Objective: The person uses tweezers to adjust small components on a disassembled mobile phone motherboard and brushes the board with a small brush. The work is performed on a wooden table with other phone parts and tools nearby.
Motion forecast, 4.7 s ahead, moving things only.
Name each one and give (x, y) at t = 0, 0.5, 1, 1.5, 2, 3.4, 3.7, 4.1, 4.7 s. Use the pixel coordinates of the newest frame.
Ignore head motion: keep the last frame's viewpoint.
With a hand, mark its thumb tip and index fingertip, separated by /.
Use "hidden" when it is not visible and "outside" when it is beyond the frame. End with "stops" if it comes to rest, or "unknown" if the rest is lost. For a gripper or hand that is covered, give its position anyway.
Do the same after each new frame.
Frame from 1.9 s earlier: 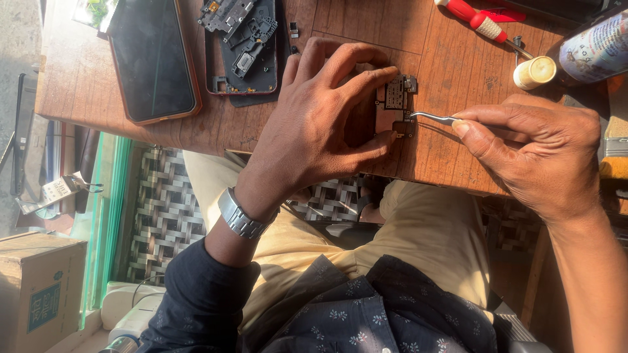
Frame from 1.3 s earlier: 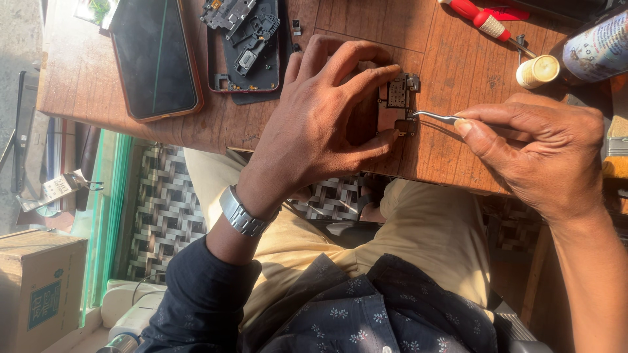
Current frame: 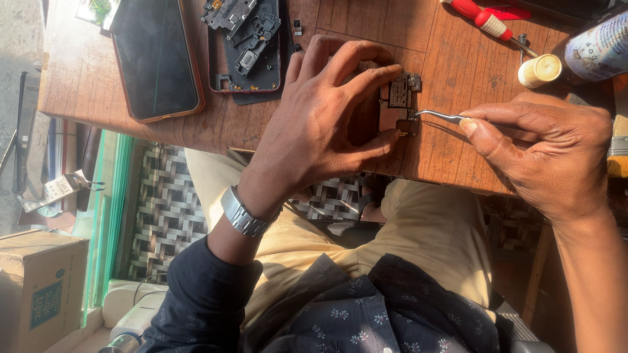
curved metal tweezers: (471, 121) (469, 123) (493, 116) (461, 139) stops
right hand: (466, 124)/(470, 115) (465, 126)/(468, 116) (485, 122)/(492, 105) (457, 138)/(462, 128) (457, 137)/(463, 125) (455, 138)/(459, 129) stops

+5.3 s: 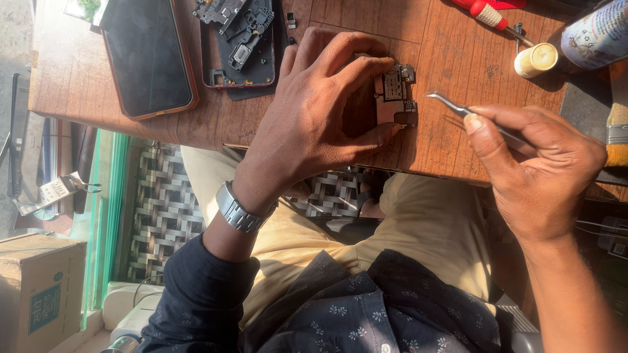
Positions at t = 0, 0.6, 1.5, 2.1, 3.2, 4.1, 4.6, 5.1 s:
small phone motherboard: (395, 96) (396, 98) (395, 110) (395, 112) (394, 112) (390, 114) stops
curved metal tweezers: (478, 120) (491, 123) (493, 134) stops
green-handled brush with yellow bristles: (618, 113) (612, 114) (608, 114) hidden (470, 77) (440, 114) (473, 90) (442, 121)
left hand: (391, 142)/(388, 66) (392, 141)/(388, 70) (393, 152)/(382, 85) (390, 150)/(381, 88) (391, 154)/(380, 82) (390, 156)/(379, 86) stops
right hand: (472, 120)/(476, 109) (498, 139)/(527, 118) (588, 135)/(607, 131) (599, 135)/(611, 133) (445, 88)/(433, 92) (419, 113)/(416, 111) (443, 98)/(434, 103) (432, 126)/(431, 127)

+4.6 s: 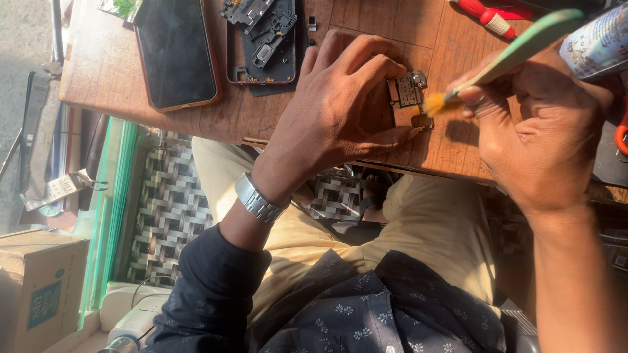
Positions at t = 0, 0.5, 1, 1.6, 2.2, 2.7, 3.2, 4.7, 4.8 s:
small phone motherboard: (409, 101) (409, 103) (416, 102) (424, 106) (423, 108) (422, 106) (425, 106) (426, 95) (426, 95)
curved metal tweezers: (505, 124) (505, 124) (505, 124) (505, 124) (504, 132) (570, 115) (581, 149) (542, 62) (535, 66)
green-handled brush with yellow bristles: (496, 65) (467, 100) outside outside (627, 124) stops
left hand: (406, 140)/(397, 73) (408, 143)/(398, 75) (415, 139)/(409, 67) (420, 146)/(416, 78) (422, 147)/(413, 77) (424, 147)/(410, 72) (415, 152)/(415, 71) (420, 135)/(419, 65) (419, 136)/(417, 66)
right hand: (463, 78)/(455, 82) (451, 108)/(450, 109) (627, 149)/outside (622, 118)/outside (520, 155)/(540, 132) (577, 145)/(577, 147) (609, 166)/(599, 163) (488, 83)/(488, 72) (483, 81)/(491, 68)

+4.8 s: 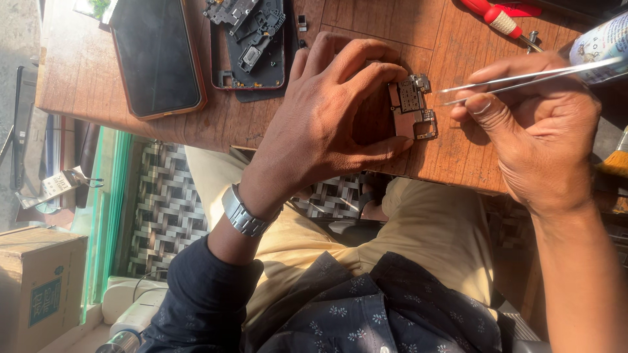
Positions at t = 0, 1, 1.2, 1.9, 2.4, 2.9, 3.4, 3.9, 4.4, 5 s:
small phone motherboard: (411, 108) (411, 109) (410, 109) (410, 110) (410, 111) (410, 115) (409, 115) (410, 116) (408, 117) (406, 128)
curved metal tweezers: (530, 78) (507, 95) (506, 91) (509, 82) (503, 75) (505, 84) (506, 99) (507, 87) (521, 84) (507, 128)
left hand: (404, 151)/(401, 77) (404, 151)/(399, 78) (400, 152)/(399, 78) (401, 152)/(398, 83) (401, 152)/(399, 82) (402, 155)/(399, 85) (400, 155)/(399, 81) (398, 156)/(399, 85) (400, 156)/(396, 86) (406, 168)/(385, 91)
right hand: (472, 96)/(481, 81) (453, 103)/(466, 95) (456, 101)/(463, 94) (454, 98)/(461, 90) (455, 91)/(460, 83) (463, 93)/(471, 82) (453, 105)/(463, 98) (452, 102)/(458, 95) (475, 90)/(484, 88) (490, 147)/(508, 133)

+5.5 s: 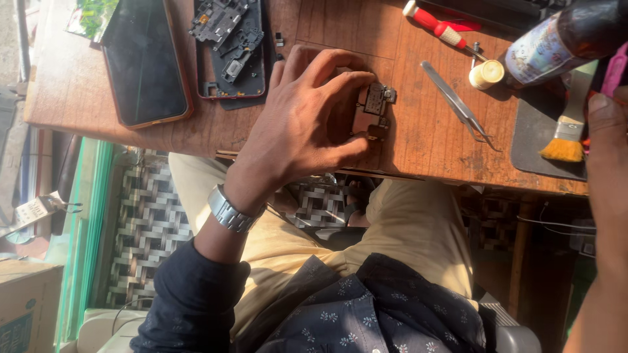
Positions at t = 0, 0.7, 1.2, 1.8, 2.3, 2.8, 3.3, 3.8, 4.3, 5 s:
small phone motherboard: (374, 110) (366, 116) (364, 109) (366, 118) (365, 118) (366, 121) (367, 121) (372, 122) (372, 122) (365, 122)
green-handled brush with yellow bristles: (574, 106) (596, 172) (419, 79) (418, 96) (415, 86) (417, 98) (410, 95) (435, 85) (434, 79) (406, 137)
left hand: (367, 149)/(365, 76) (372, 153)/(357, 71) (368, 142)/(368, 89) (372, 152)/(367, 99) (369, 151)/(364, 99) (371, 153)/(365, 100) (371, 153)/(366, 94) (370, 154)/(363, 94) (368, 158)/(360, 80) (377, 154)/(353, 75)
right hand: (580, 111)/(584, 108) (563, 121)/(582, 111) (414, 95)/(423, 82) (415, 103)/(422, 90) (413, 94)/(419, 83) (415, 98)/(416, 92) (414, 91)/(419, 80) (423, 83)/(419, 77) (421, 80)/(420, 73) (404, 118)/(395, 107)

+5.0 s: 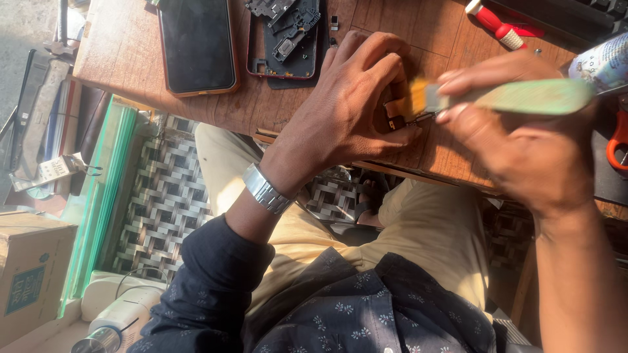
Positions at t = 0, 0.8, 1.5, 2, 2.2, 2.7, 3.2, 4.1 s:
small phone motherboard: (406, 106) (423, 106) (441, 109) (439, 109) (433, 105) (429, 110) stops
green-handled brush with yellow bristles: (491, 97) (565, 75) (624, 121) (488, 67) (530, 44) (508, 45) (484, 96) outside
left hand: (413, 141)/(402, 56) (416, 136)/(406, 82) (420, 103)/(408, 78) (416, 141)/(401, 97) (411, 143)/(397, 97) (410, 147)/(394, 100) (410, 151)/(392, 107) (407, 143)/(394, 108)
right hand: (454, 102)/(447, 89) (541, 78)/(543, 72) (592, 127)/(612, 116) (470, 74)/(465, 68) (492, 54)/(485, 52) (485, 50)/(473, 54) (474, 99)/(476, 94) outside

